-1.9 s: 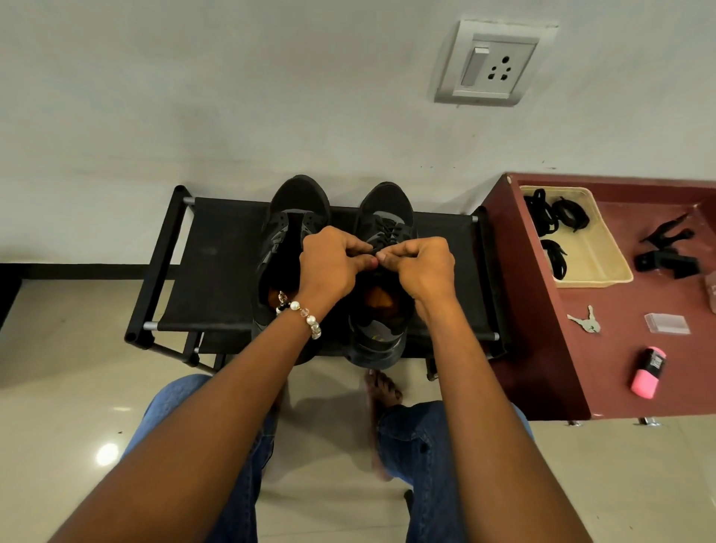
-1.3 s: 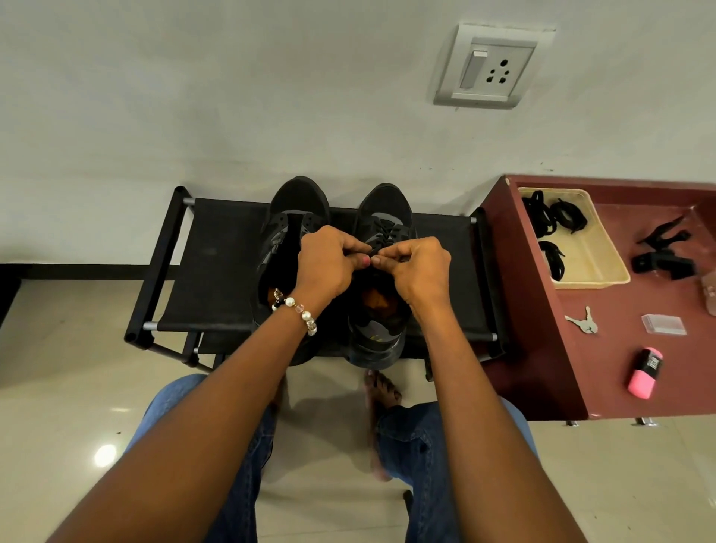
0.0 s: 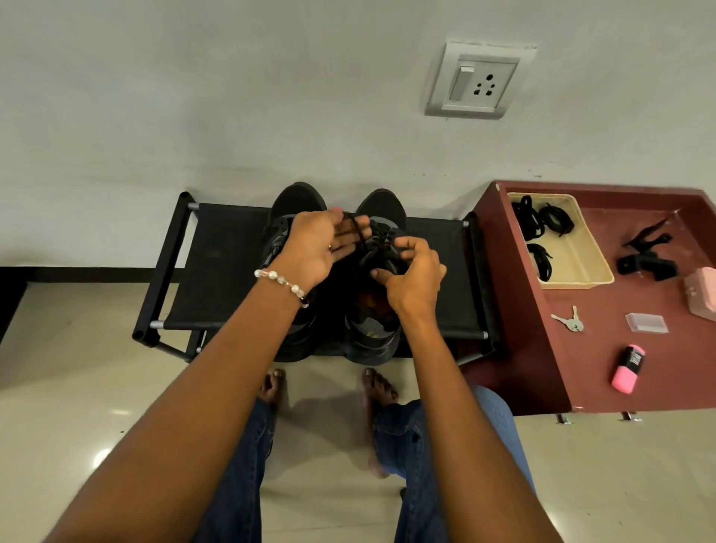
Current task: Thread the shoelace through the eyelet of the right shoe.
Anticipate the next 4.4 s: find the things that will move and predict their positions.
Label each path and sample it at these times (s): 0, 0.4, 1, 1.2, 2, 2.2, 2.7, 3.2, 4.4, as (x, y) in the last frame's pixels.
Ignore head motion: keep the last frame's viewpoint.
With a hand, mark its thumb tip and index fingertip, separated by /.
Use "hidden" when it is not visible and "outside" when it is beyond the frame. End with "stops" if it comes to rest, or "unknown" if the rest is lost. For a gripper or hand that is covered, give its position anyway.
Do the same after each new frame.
black shoelace: (360, 235) (358, 186) (352, 225) (343, 216) (356, 178) (353, 177) (350, 183) (358, 175) (374, 239)
left hand: (338, 214)/(350, 214) (369, 42)/(375, 42) (338, 201)/(341, 191) (323, 187)/(314, 183) (321, 11)/(337, 26) (303, 5)/(312, 12) outside/(328, 16) outside (356, 228)/(347, 244)
right hand: (373, 268)/(395, 243) (371, 271)/(404, 263) (372, 272)/(398, 271) (375, 271)/(397, 272) (389, 280)/(397, 268) (388, 285)/(410, 252) (386, 282)/(412, 250) (387, 281)/(411, 251) (389, 282)/(404, 258)

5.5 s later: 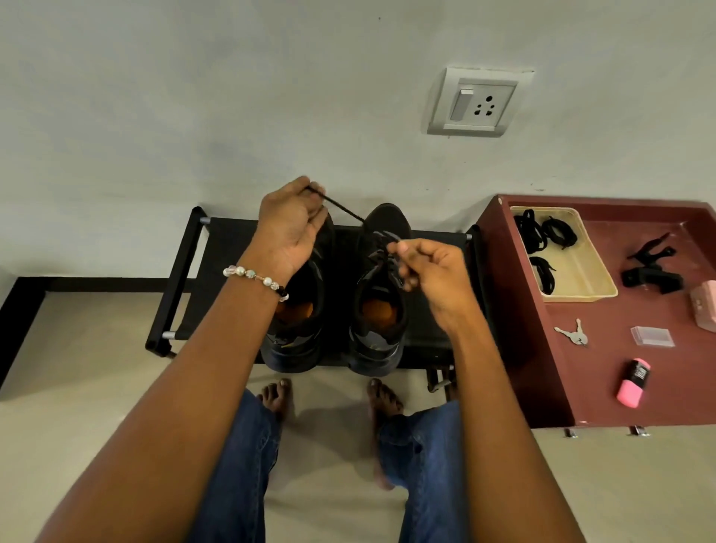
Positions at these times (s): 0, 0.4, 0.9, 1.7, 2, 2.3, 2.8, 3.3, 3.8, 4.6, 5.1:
black shoelace: (358, 218) (382, 246) (388, 254) (391, 269) (393, 270) (395, 268) (414, 258) (440, 240) (397, 263) (468, 184) (476, 160)
left hand: (323, 203)/(321, 180) (364, 241)/(366, 219) (384, 255)/(384, 245) (387, 273)/(380, 276) (390, 274)/(387, 271) (392, 275)/(388, 271) (381, 284)/(369, 256) (379, 283)/(363, 259) (375, 281)/(364, 259) (381, 267)/(367, 269) unknown
right hand: (402, 247)/(390, 250) (398, 250)/(401, 240) (392, 256)/(397, 239) (398, 291)/(397, 274) (399, 282)/(397, 272) (403, 276)/(399, 273) (450, 238)/(440, 241) (441, 132)/(439, 133) (411, 274)/(410, 276) outside unknown

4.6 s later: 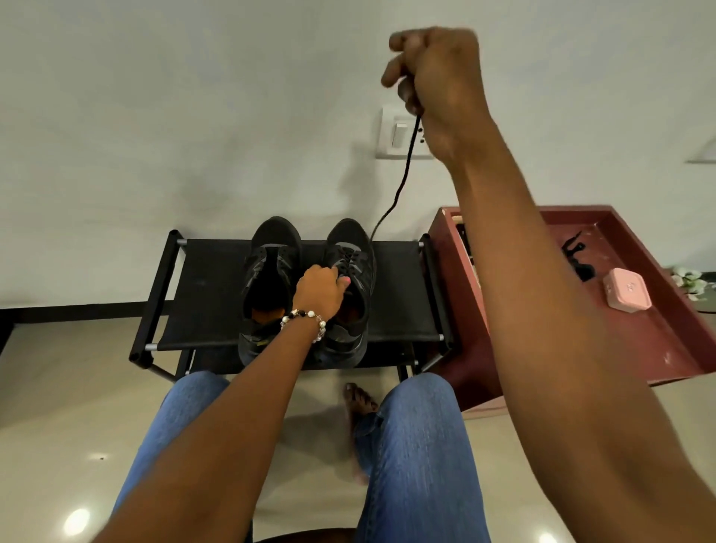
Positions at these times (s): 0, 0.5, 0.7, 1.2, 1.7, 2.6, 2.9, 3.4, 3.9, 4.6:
black shoelace: (396, 198) (399, 180) (400, 173) (403, 152) (410, 135) (352, 265) (349, 271) stops

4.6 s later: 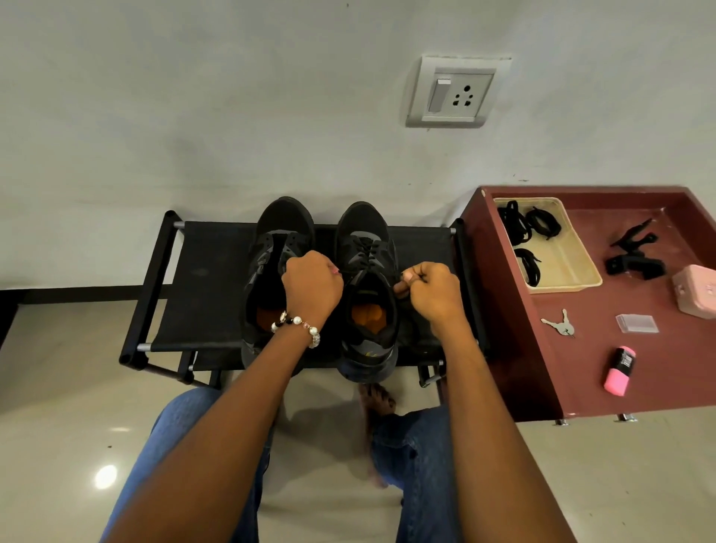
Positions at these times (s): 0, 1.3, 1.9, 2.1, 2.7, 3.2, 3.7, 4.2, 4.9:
black shoelace: (368, 266) (372, 250) (377, 253) (369, 253) (380, 236) (407, 163) (423, 70) (400, 188) (347, 241)
left hand: (329, 266)/(335, 270) (365, 253)/(368, 247) (375, 250)/(380, 244) (371, 245)/(380, 242) (389, 170)/(384, 171) outside outside (398, 19)/(411, 23) (337, 151)/(346, 145)
right hand: (411, 275)/(401, 282) (388, 251)/(381, 235) (385, 259)/(389, 231) (376, 266)/(374, 249) (391, 190)/(406, 210) outside outside (446, 158)/(451, 158) (379, 270)/(391, 283)

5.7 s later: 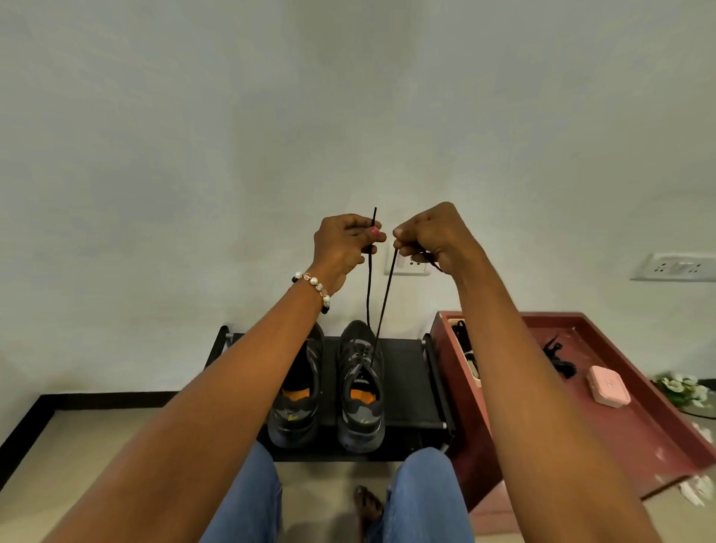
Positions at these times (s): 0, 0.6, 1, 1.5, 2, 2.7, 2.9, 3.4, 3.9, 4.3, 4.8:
black shoelace: (376, 305) (379, 280) (380, 276) (380, 269) (380, 271) (379, 274) (383, 275) (382, 280) (385, 284) (382, 285) (378, 274)
left hand: (376, 229)/(378, 225) (390, 195)/(392, 189) (394, 194)/(389, 188) (391, 183)/(387, 177) (398, 183)/(395, 182) (393, 190)/(388, 190) (394, 191)/(395, 188) (393, 206)/(395, 192) (384, 213)/(382, 225) (383, 210)/(381, 221) (348, 222)/(340, 215)
right hand: (398, 236)/(397, 238) (405, 221)/(397, 199) (399, 196)/(397, 194) (397, 188)/(411, 183) (390, 199)/(396, 190) (395, 198)/(400, 195) (393, 194)/(397, 192) (400, 204)/(400, 209) (402, 239)/(398, 206) (393, 213)/(393, 206) (424, 231)/(421, 237)

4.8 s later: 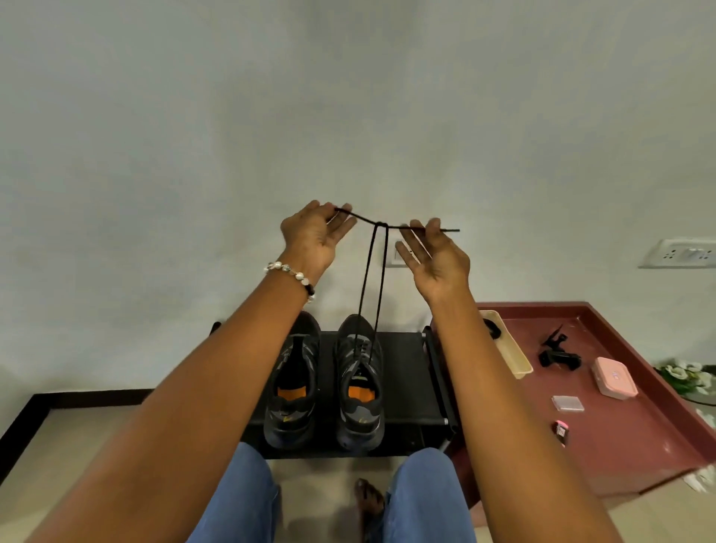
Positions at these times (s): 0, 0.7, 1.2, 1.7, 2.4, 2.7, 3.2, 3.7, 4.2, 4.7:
black shoelace: (375, 269) (359, 341) (363, 325) (359, 358) (358, 364) (358, 360) (359, 364) (359, 363) (362, 354) (363, 347)
left hand: (341, 213)/(332, 205) (315, 332)/(317, 320) (314, 296)/(324, 301) (336, 343)/(331, 339) (323, 354)/(316, 363) (338, 355)/(312, 367) (346, 363)/(346, 361) (339, 358)/(338, 364) (344, 336)/(353, 336) (353, 340)/(355, 334)
right hand: (424, 221)/(420, 227) (395, 354)/(397, 340) (408, 308)/(402, 312) (380, 366)/(385, 360) (388, 370)/(390, 371) (389, 358)/(401, 365) (374, 370)/(374, 371) (385, 366)/(381, 370) (387, 330)/(377, 335) (373, 340)/(370, 336)

